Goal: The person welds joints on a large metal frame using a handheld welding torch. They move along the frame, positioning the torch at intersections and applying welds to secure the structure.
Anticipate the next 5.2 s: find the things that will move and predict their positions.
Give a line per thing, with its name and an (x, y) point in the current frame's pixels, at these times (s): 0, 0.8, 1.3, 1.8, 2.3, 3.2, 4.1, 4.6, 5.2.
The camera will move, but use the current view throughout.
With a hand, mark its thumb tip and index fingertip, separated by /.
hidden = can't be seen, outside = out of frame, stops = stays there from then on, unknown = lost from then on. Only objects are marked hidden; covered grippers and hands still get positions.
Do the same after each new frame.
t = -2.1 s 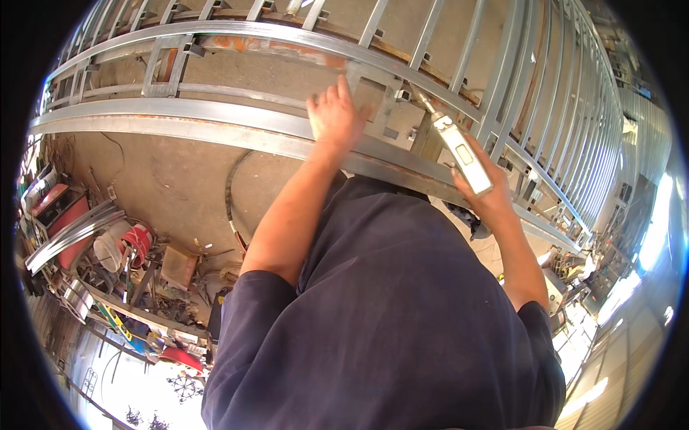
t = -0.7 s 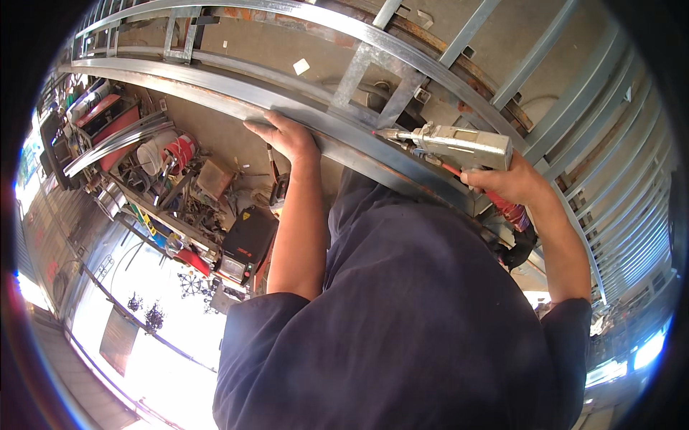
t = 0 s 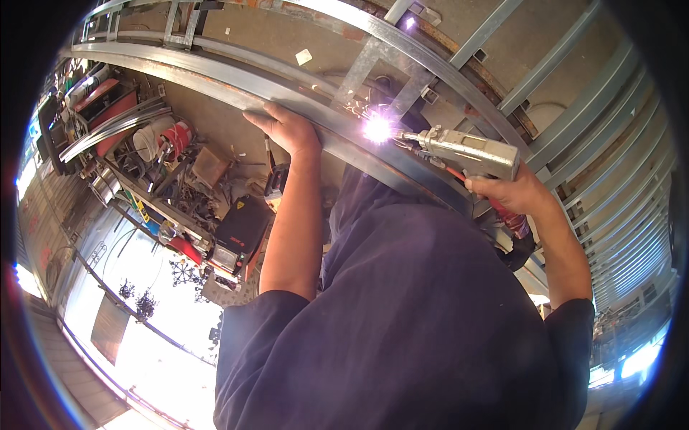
handheld laser welding torch: (476, 154) (489, 159) (429, 111) (433, 115) (435, 115) (498, 235) (446, 209) (459, 199) (471, 193)
black sleeved torch cable: (517, 254) (515, 258) (488, 229) (488, 231) (490, 232) hidden hidden hidden hidden
left hand: (268, 103)/(249, 114) (268, 104)/(250, 113) (272, 100)/(250, 112) (272, 101)/(252, 111) (271, 100)/(252, 111) (251, 95)/(242, 93) (457, 128)/(487, 108) (455, 134)/(487, 110) (454, 138)/(487, 113)
right hand: (468, 184)/(464, 159) (483, 189)/(480, 160) (425, 147)/(418, 123) (425, 150)/(420, 123) (426, 149)/(422, 124) (476, 236)/(514, 224) (426, 207)/(468, 214) (441, 194)/(481, 203) (453, 187)/(490, 198)

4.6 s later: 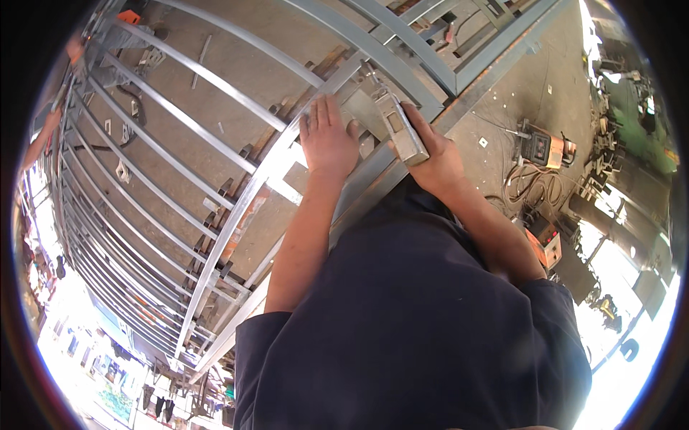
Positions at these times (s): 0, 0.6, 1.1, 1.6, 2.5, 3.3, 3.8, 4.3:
handheld laser welding torch: (401, 129) (398, 115) (396, 112) (399, 113) (407, 120) (544, 109) (539, 79) (530, 75)
black sleeved torch cable: hidden hidden hidden hidden hidden (480, 184) (510, 131) (523, 116)
left hand: (352, 122)/(327, 95) (356, 123)/(330, 95) (357, 121)/(331, 94) (357, 121)/(332, 93) (357, 125)/(336, 101) (401, 144)/(378, 144) (421, 108)/(395, 100) (417, 108)/(395, 102)
right hand: (395, 147)/(407, 106) (392, 133)/(403, 95) (389, 130)/(402, 92) (390, 131)/(405, 92) (398, 137)/(411, 98) (524, 137)/(527, 115) (527, 101)/(526, 77) (525, 92)/(520, 74)

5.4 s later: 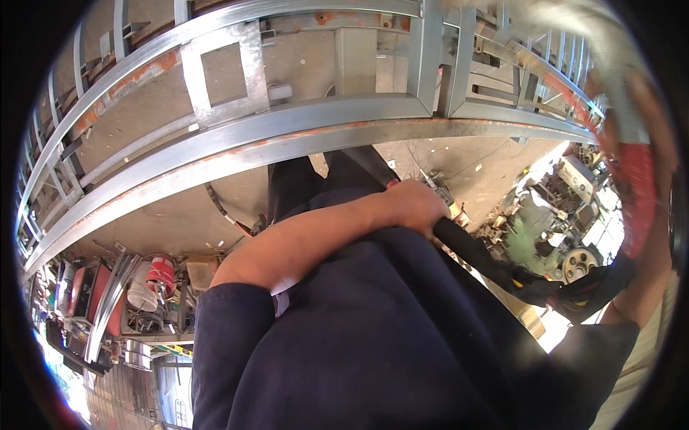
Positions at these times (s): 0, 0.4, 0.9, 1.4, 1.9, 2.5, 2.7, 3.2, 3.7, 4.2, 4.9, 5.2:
handheld laser welding torch: (477, 73) (437, 28) (421, 31) (415, 32) (416, 27) (417, 26) (419, 26) (417, 24) (423, 25) (439, 19) (458, 51) (442, 42)
black sleeved torch cable: (474, 253) (474, 265) (469, 276) (466, 276) (468, 274) (469, 274) (469, 274) (470, 276) (470, 275) (466, 272) (467, 265) (471, 262)
left hand: (439, 245)/(435, 221) (435, 266)/(436, 240) (424, 269)/(428, 241) (421, 268)/(427, 241) (422, 267)/(427, 240) (425, 267)/(431, 240) (424, 266)/(430, 240) (423, 267)/(430, 239) (423, 266)/(430, 238) (423, 264)/(428, 236) (424, 259)/(427, 237) (428, 257)/(434, 235)

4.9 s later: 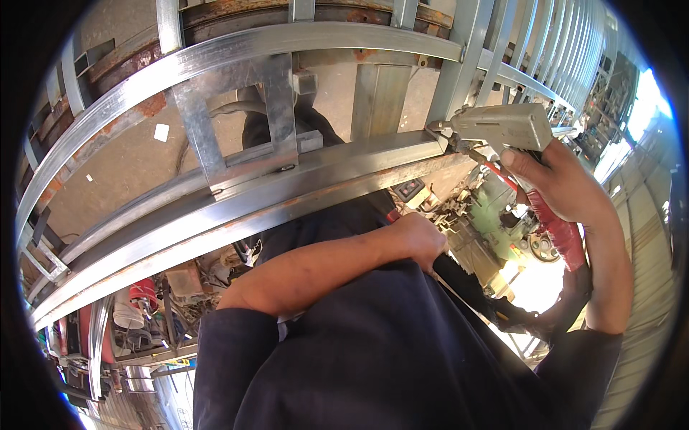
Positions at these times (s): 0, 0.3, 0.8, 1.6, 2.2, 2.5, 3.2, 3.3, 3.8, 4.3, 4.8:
handheld laser welding torch: (502, 126) (488, 112) (479, 104) (516, 113) (514, 177) (488, 176) (479, 185) (479, 187) (482, 181) stops
black sleeved torch cable: (465, 284) (469, 283) (468, 283) (467, 280) (404, 216) (390, 214) (379, 221) stops
left hand: (430, 281)/(430, 258) (435, 280)/(436, 257) (435, 282)/(437, 258) (430, 274)/(432, 252) (383, 219)/(384, 208) (371, 217)/(375, 205) (362, 225)/(365, 213) stops
right hand: (507, 153)/(504, 146) (493, 138)/(506, 142) (477, 132)/(500, 139) (524, 150)/(522, 128) (498, 205)/(500, 188) (478, 196)/(479, 178) (471, 203)/(477, 175) (471, 205)/(479, 175) (471, 201)/(473, 178) stops

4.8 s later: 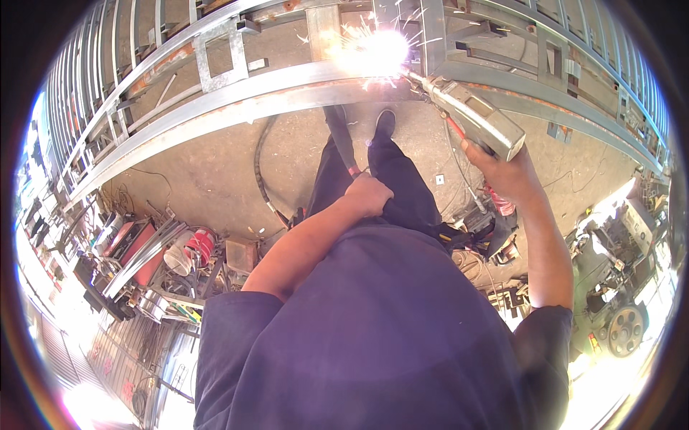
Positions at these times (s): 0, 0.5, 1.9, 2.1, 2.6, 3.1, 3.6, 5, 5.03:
handheld laser welding torch: (479, 118) (483, 123) (491, 133) (492, 136) (489, 137) (490, 138) (492, 140) (470, 124) (468, 124)
right hand: (465, 144)/(470, 121) (467, 149)/(472, 128) (475, 158)/(480, 138) (477, 163)/(482, 144) (476, 165)/(479, 142) (476, 166)/(479, 147) (477, 165)/(480, 150) (457, 150)/(468, 107) (455, 149)/(467, 106)

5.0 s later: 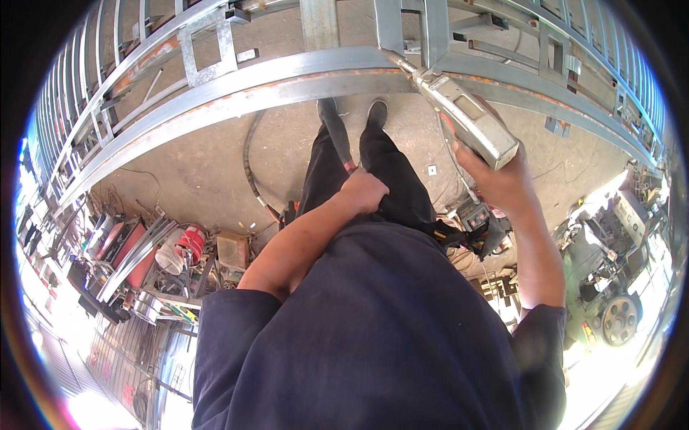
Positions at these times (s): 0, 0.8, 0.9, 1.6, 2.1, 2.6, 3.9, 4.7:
handheld laser welding torch: (472, 119) (447, 132) (447, 133) (455, 136) (458, 139) (461, 144) (485, 138) (498, 122)
black sleeved torch cable: (394, 213) (388, 216) (389, 217) (392, 216) (394, 217) (396, 217) (400, 217) (420, 216)
left hand: (370, 207)/(380, 197) (365, 209)/(374, 200) (364, 208)/(374, 200) (368, 208)/(377, 199) (372, 209)/(376, 202) (373, 212)/(381, 201) (377, 210)/(384, 200) (394, 212)/(401, 202)
right hand: (459, 145)/(471, 100) (440, 153)/(453, 106) (440, 154)/(454, 107) (445, 162)/(458, 110) (449, 164)/(462, 115) (453, 168)/(465, 120) (467, 165)/(475, 144) (484, 152)/(489, 116)

